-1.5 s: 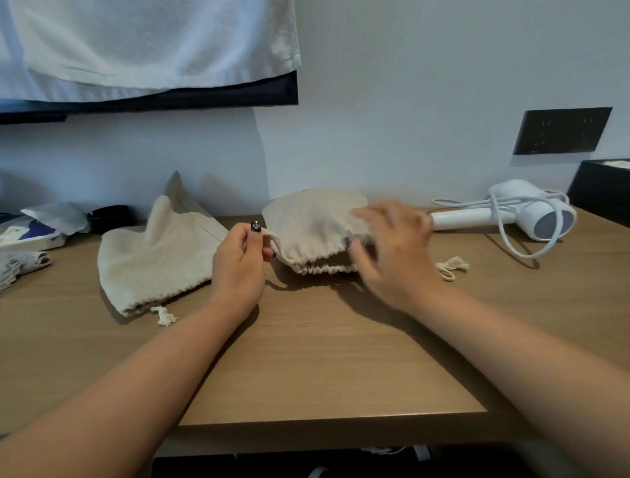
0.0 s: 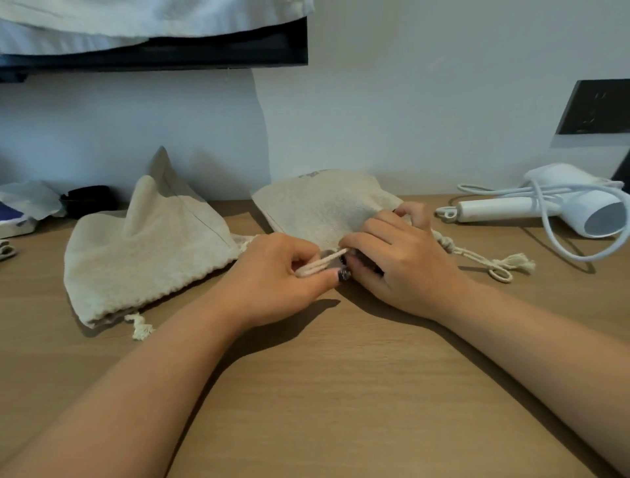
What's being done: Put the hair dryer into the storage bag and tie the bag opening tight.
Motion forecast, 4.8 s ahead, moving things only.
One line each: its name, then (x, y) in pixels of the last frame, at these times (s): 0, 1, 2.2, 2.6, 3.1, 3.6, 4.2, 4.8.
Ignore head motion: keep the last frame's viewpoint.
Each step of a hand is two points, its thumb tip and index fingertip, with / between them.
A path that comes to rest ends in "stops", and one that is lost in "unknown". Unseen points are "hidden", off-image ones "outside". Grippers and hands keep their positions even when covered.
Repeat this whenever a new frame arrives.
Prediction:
filled beige drawstring bag: (325, 209) (335, 216) (347, 207) (345, 203) (341, 209) (341, 208) (349, 202) (346, 204)
left hand: (346, 269)/(312, 288) (293, 260)/(293, 247) (428, 259)/(418, 259) (410, 259)/(404, 265) (392, 264)/(395, 263) (382, 256)/(386, 260) (412, 246)/(408, 255) (388, 254)/(389, 255)
right hand: (349, 244)/(348, 243) (417, 265)/(379, 230) (462, 240)/(474, 267) (491, 209)/(504, 248) (488, 223)/(504, 257) (391, 246)/(392, 274) (417, 219)/(441, 257) (423, 237)/(438, 264)

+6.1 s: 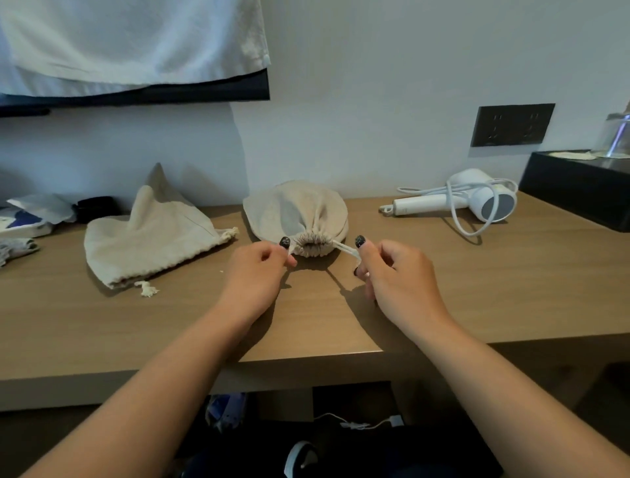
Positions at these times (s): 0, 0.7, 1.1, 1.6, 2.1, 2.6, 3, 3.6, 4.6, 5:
filled beige drawstring bag: (297, 214) (290, 244) (291, 271) (290, 275) (289, 268) (287, 266) stops
left hand: (281, 243)/(297, 257) (300, 316)/(324, 304) (331, 402)/(351, 397) (332, 414)/(336, 427) (315, 413)/(332, 399) (292, 386)/(302, 401) (290, 390)/(289, 391) (303, 398)/(310, 409) (286, 340)/(301, 380) (282, 352)/(307, 388)
right hand: (363, 238)/(355, 271) (388, 351)/(378, 313) (376, 434)/(384, 372) outside (364, 426)/(343, 404) (325, 397)/(288, 364) (308, 407)/(313, 395) (316, 422)/(334, 342) (326, 356)/(325, 356) (320, 370)/(307, 386)

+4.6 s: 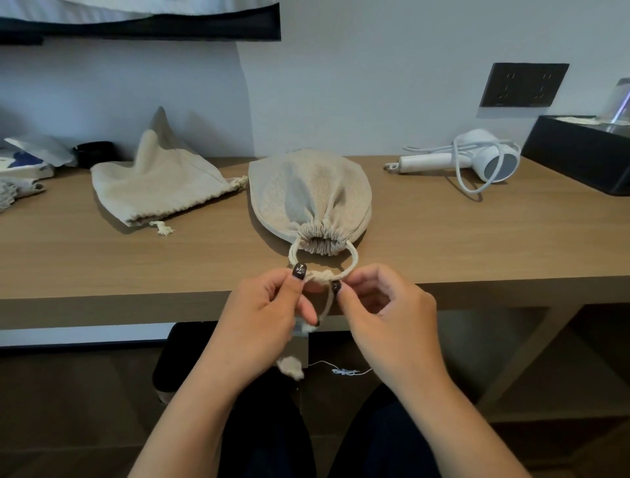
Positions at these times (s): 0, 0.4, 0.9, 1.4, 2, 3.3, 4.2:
filled beige drawstring bag: (311, 197) (310, 197) (312, 206) (316, 212) (315, 216) (300, 190) (300, 199)
left hand: (303, 270)/(316, 305) (302, 278)/(324, 307) (325, 283)/(334, 291) (307, 271)/(325, 288) (289, 279)/(290, 311) (374, 247)/(393, 240) (340, 225)/(351, 268)
right hand: (339, 285)/(339, 284) (335, 294)/(323, 306) (354, 278)/(352, 299) (379, 301)/(361, 294) (382, 277)/(372, 292) (340, 160)/(340, 168) (363, 237)/(351, 240)

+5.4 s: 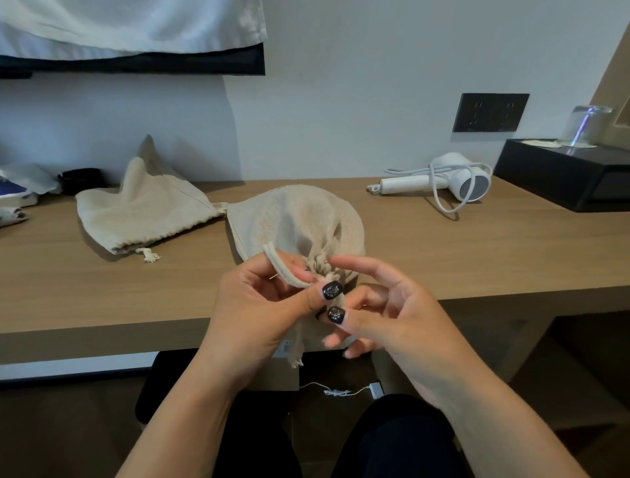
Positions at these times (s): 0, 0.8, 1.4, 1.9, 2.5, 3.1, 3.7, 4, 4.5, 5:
filled beige drawstring bag: (297, 227) (295, 224) (293, 232) (290, 235) (293, 240) (292, 236) stops
left hand: (330, 296)/(315, 283) (316, 284)/(294, 275) (294, 298)/(278, 302) (306, 306)/(307, 302) (289, 326)/(274, 337) (260, 318)/(253, 314) (244, 310)/(251, 318) (250, 299)/(266, 330) (231, 304)/(251, 328) (323, 303)/(318, 259)
right hand: (335, 321)/(327, 260) (327, 321)/(311, 262) (303, 292)/(296, 278) (319, 283)/(326, 291) (304, 313)/(307, 311) (339, 276)/(341, 282) (358, 256)/(354, 267) (357, 252)/(350, 267) (372, 248)/(366, 260) (361, 278)/(362, 258)

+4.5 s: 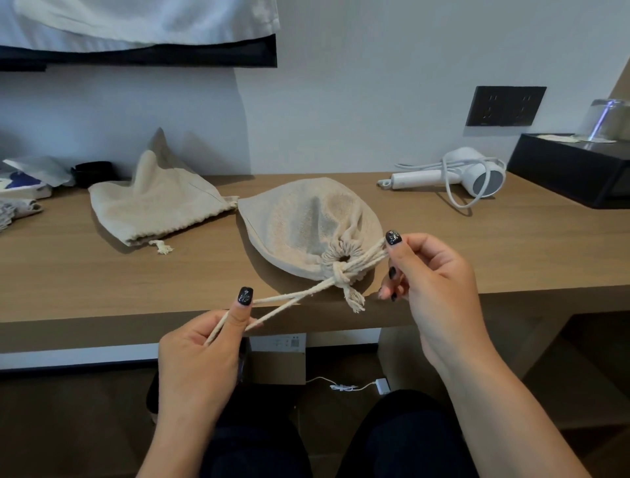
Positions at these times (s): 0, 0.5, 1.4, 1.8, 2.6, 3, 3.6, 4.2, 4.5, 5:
filled beige drawstring bag: (311, 226) (311, 226) (318, 226) (319, 228) (316, 227) (313, 229) (314, 232) (306, 211) (340, 208) (625, 287)
left hand: (247, 295)/(266, 319) (339, 296)/(333, 252) (346, 284)/(338, 255) (329, 308)/(320, 288) (321, 290)/(329, 285) (308, 293)/(316, 294) (291, 189)/(281, 214) (308, 203)/(280, 200) (340, 207)/(314, 206) outside/(575, 231)
right hand: (388, 242)/(383, 253) (377, 271)/(378, 251) (341, 347)/(367, 291) (362, 306)/(370, 264) (382, 256)/(380, 252) (378, 263)/(372, 260) (333, 178)/(340, 207) (313, 207)/(322, 209) (353, 215)/(360, 202) outside/(585, 276)

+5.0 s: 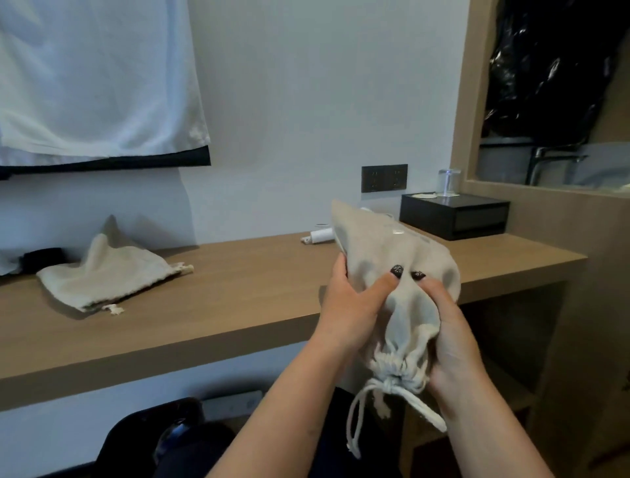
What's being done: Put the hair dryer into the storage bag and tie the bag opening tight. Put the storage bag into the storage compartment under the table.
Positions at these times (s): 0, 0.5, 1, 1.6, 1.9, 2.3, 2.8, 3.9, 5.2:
filled beige drawstring bag: (399, 276) (539, 333) (525, 383) (454, 386) (443, 377) (431, 373) (419, 373) (447, 368) hidden
left hand: (398, 275)/(378, 251) (532, 334)/(518, 308) (505, 380)/(508, 360) (450, 388)/(458, 395) (446, 383)/(455, 403) (451, 378)/(460, 411) (439, 395)/(442, 410) (452, 378)/(430, 348) (307, 248)/(297, 227)
right hand: (411, 279)/(398, 277) (560, 342)/(524, 337) (546, 386)/(520, 383) (453, 381)/(457, 392) (433, 374)/(440, 390) (425, 367)/(430, 362) (419, 357)/(423, 353) (465, 369)/(454, 355) (334, 237)/(334, 231)

